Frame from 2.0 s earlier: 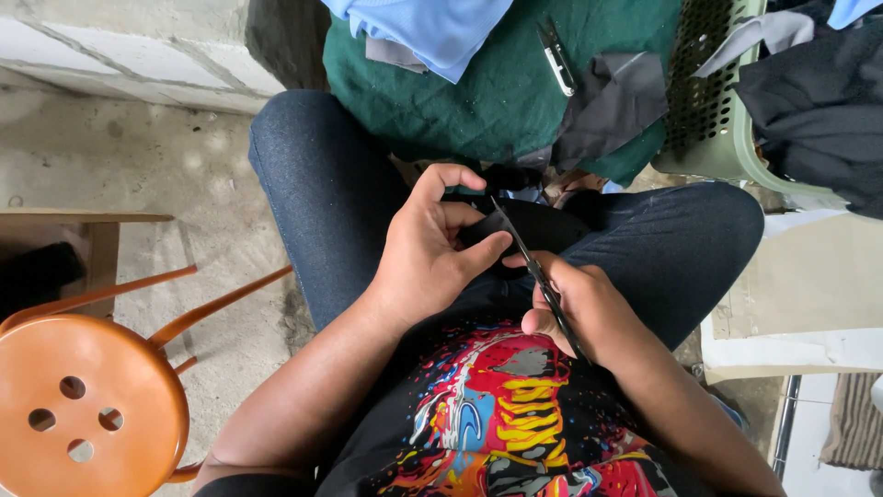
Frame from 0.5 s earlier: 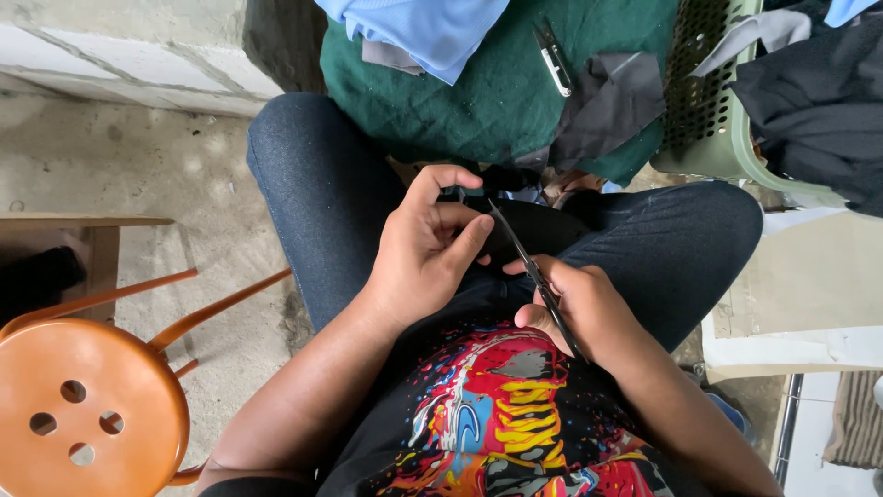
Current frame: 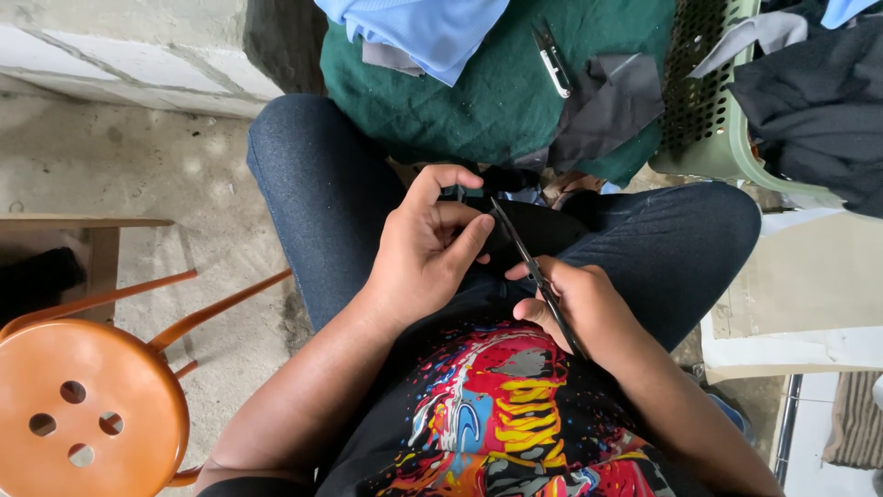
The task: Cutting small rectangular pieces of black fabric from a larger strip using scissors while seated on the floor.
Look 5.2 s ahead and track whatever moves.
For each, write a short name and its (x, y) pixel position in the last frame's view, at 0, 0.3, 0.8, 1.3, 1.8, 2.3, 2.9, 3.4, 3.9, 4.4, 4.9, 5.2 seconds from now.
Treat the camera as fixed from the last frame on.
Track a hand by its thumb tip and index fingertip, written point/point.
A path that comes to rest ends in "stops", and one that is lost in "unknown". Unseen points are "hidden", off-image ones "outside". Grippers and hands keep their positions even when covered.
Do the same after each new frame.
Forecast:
large black-handled scissors: (537, 273) (547, 271) (541, 272) (537, 273) (541, 271) (539, 273) (539, 274) (547, 267) (609, 241) (621, 261) (627, 269) (646, 245)
black fabric strip: (494, 235) (499, 231) (500, 234) (499, 234) (498, 231) (497, 235) (497, 232) (505, 231) (531, 250) (538, 264) (539, 266) (541, 259)
left hand: (477, 222)/(474, 184) (478, 220)/(475, 180) (485, 226)/(485, 188) (484, 226)/(479, 190) (482, 225)/(475, 192) (483, 226)/(477, 192) (481, 223)/(474, 189) (485, 227)/(478, 193) (515, 249)/(512, 222) (535, 265)/(543, 256) (535, 268)/(540, 260) (529, 276)/(530, 260)
right hand: (508, 311)/(512, 279) (540, 338)/(517, 258) (533, 347)/(510, 265) (520, 343)/(512, 265) (538, 346)/(513, 263) (532, 350)/(513, 264) (515, 342)/(516, 272) (529, 340)/(522, 252) (542, 265)/(581, 200) (538, 271)/(585, 206) (543, 277)/(585, 215) (557, 266)/(604, 202)

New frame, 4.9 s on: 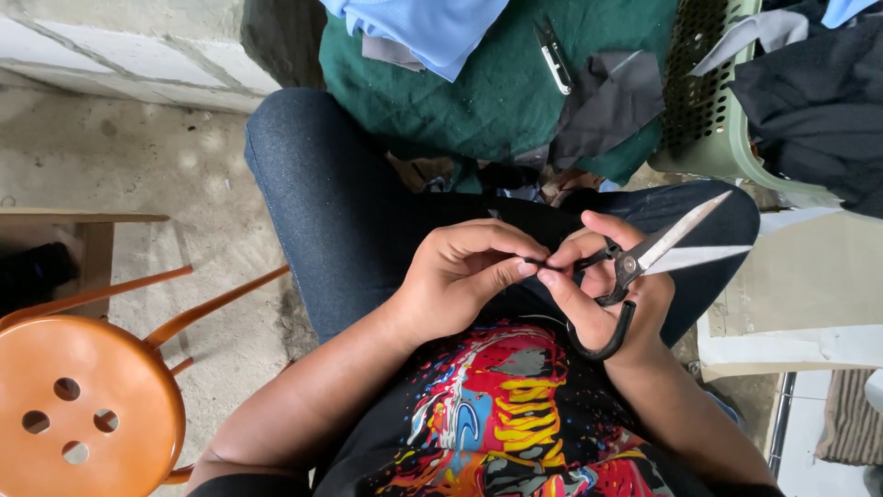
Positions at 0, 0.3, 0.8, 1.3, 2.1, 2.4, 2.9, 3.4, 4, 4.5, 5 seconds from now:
large black-handled scissors: (628, 268) (647, 244) (676, 225) (610, 220) (603, 224) (614, 222) (594, 224) (621, 214) (652, 211) (613, 223) (604, 225)
black fabric strip: (539, 264) (542, 257) (551, 254) (543, 236) (534, 207) (535, 208) (511, 223) (539, 229) (562, 236) (543, 236) (511, 200)
left hand: (536, 267)/(541, 259) (529, 274)/(531, 258) (501, 270)/(539, 267) (510, 251)/(520, 240) (506, 239)/(518, 235) (506, 237)/(524, 225) (483, 217)/(501, 194) (528, 262)/(536, 198) (510, 255)/(519, 208) (525, 227)/(544, 215) (517, 232)/(523, 194)
right hand: (543, 275)/(586, 213) (557, 264)/(604, 200) (587, 255)/(633, 181) (525, 285)/(574, 194) (536, 257)/(576, 196) (546, 247)/(583, 191) (538, 266)/(559, 200) (556, 241)/(584, 186) (585, 235)/(620, 183) (547, 259)/(575, 199) (544, 257)/(575, 192)

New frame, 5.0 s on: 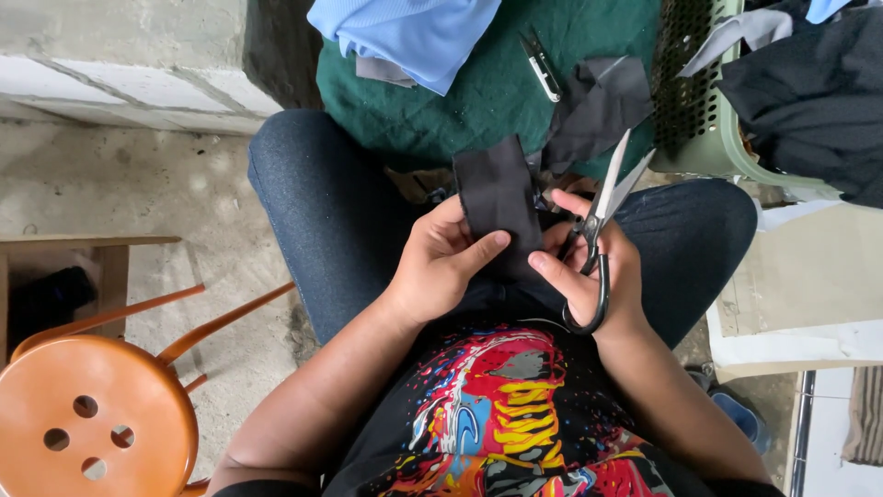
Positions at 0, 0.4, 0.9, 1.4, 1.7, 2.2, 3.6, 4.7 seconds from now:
large black-handled scissors: (592, 228) (614, 221) (631, 223) (636, 227) (630, 230) (624, 227) (629, 224) (547, 263)
black fabric strip: (499, 207) (515, 218) (533, 228) (529, 240) (529, 250) (526, 250) (526, 236) (499, 217)
left hand: (506, 237)/(510, 201) (518, 264)/(528, 225) (520, 272)/(537, 236) (520, 254)/(536, 239) (519, 250)/(534, 250) (509, 244)/(529, 253) (531, 267)/(545, 254) (516, 242)/(513, 215)
right hand: (535, 261)/(563, 197) (547, 249)/(584, 187) (558, 248)/(597, 187) (559, 248)/(601, 185) (554, 250)/(593, 192) (552, 248)/(588, 188) (556, 247)/(594, 187) (524, 319)/(517, 291)

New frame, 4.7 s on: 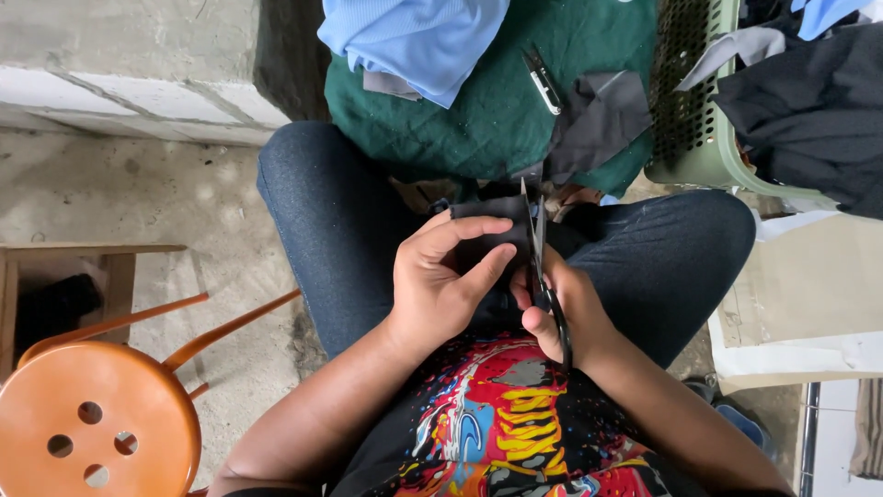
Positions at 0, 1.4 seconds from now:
left hand: (509, 249)/(506, 224) (496, 235)/(492, 212)
right hand: (516, 323)/(512, 297) (503, 301)/(507, 300)

